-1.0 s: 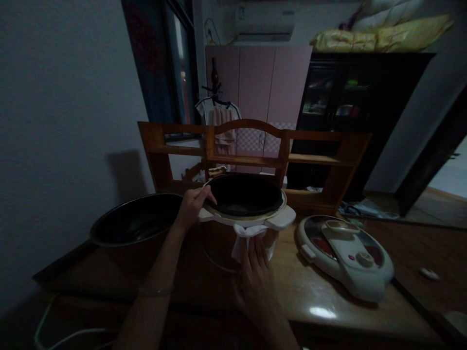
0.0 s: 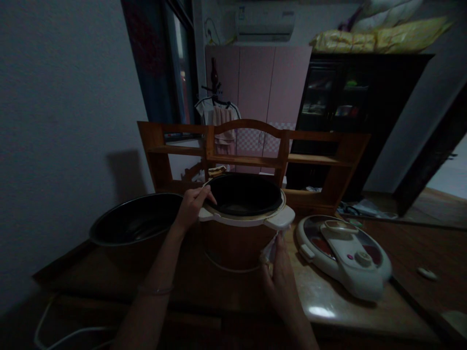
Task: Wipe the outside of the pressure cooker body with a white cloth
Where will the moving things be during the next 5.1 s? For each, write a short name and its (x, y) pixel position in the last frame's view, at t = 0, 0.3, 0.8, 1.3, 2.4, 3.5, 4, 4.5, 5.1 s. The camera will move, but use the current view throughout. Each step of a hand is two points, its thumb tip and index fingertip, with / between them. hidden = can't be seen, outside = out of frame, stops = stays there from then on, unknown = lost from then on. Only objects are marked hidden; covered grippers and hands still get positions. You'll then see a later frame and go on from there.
white cloth: (271, 249) (270, 246) (268, 253) (269, 260) (267, 256) (224, 290) (262, 251) (257, 258) (256, 259)
right hand: (268, 260)/(280, 234) (266, 258)/(279, 232) (261, 272)/(275, 246) (260, 279)/(272, 254) (256, 272)/(274, 247) (218, 334)/(235, 279) (249, 269)/(272, 245) (249, 282)/(264, 254) (249, 283)/(264, 257)

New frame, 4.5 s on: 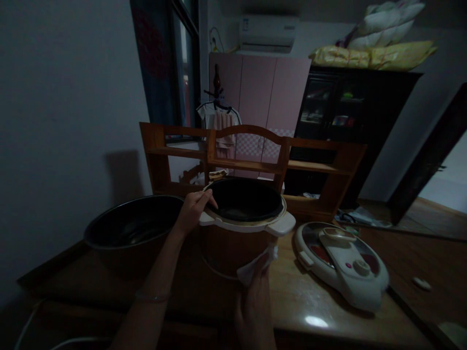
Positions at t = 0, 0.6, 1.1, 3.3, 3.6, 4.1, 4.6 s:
white cloth: (257, 264) (256, 266) (257, 267) (270, 255) (265, 256) (271, 252) (268, 265)
right hand: (248, 290)/(264, 261) (248, 291)/(264, 264) (249, 295)/(265, 265) (259, 270)/(281, 243) (256, 277)/(273, 247) (263, 267)/(281, 241) (258, 286)/(273, 258)

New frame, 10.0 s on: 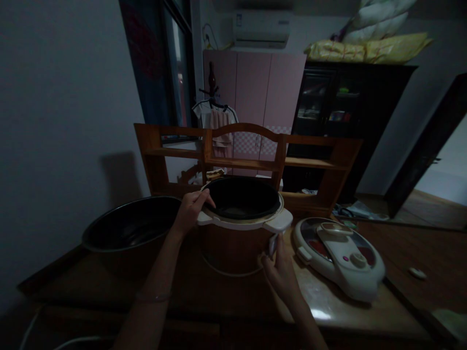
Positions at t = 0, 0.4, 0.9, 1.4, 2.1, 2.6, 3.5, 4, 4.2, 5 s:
white cloth: (274, 244) (272, 249) (269, 254) (273, 244) (271, 255) (271, 246) (269, 249) (268, 251) (267, 250) (270, 254)
right hand: (265, 253)/(281, 229) (263, 265)/(279, 237) (261, 275)/(275, 242) (264, 253)/(279, 228) (259, 271)/(274, 245) (263, 252)/(279, 231) (260, 257)/(277, 231) (256, 265)/(275, 237) (256, 265)/(275, 236) (257, 273)/(275, 244)

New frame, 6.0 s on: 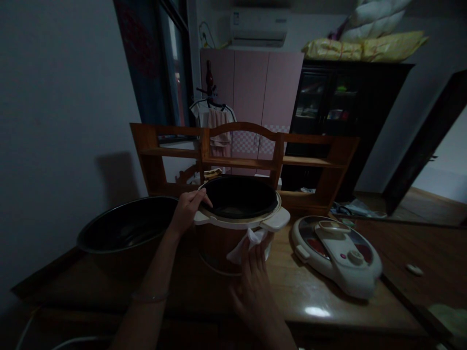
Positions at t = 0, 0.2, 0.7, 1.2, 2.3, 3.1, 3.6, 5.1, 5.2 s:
white cloth: (250, 244) (249, 244) (247, 247) (263, 255) (253, 252) (257, 246) (249, 245) (269, 245) (269, 245)
right hand: (239, 283)/(247, 246) (240, 282)/(243, 245) (241, 284)/(239, 249) (254, 284)/(268, 254) (245, 293)/(249, 256) (247, 269)/(264, 238) (241, 277)/(252, 240) (255, 260)/(277, 233) (255, 259)/(276, 233)

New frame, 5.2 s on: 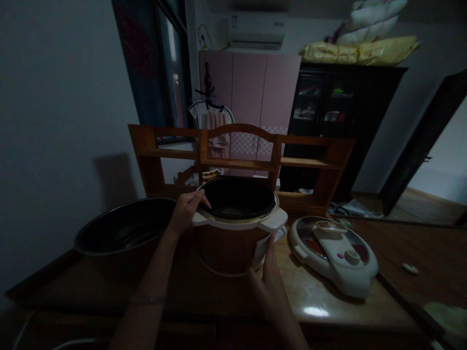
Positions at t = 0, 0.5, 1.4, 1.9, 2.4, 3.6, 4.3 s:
white cloth: (266, 245) (267, 247) (267, 251) (261, 254) hidden hidden hidden
right hand: (253, 260)/(274, 234) (251, 260)/(273, 234) (251, 270)/(271, 242) (245, 280)/(266, 246) unknown

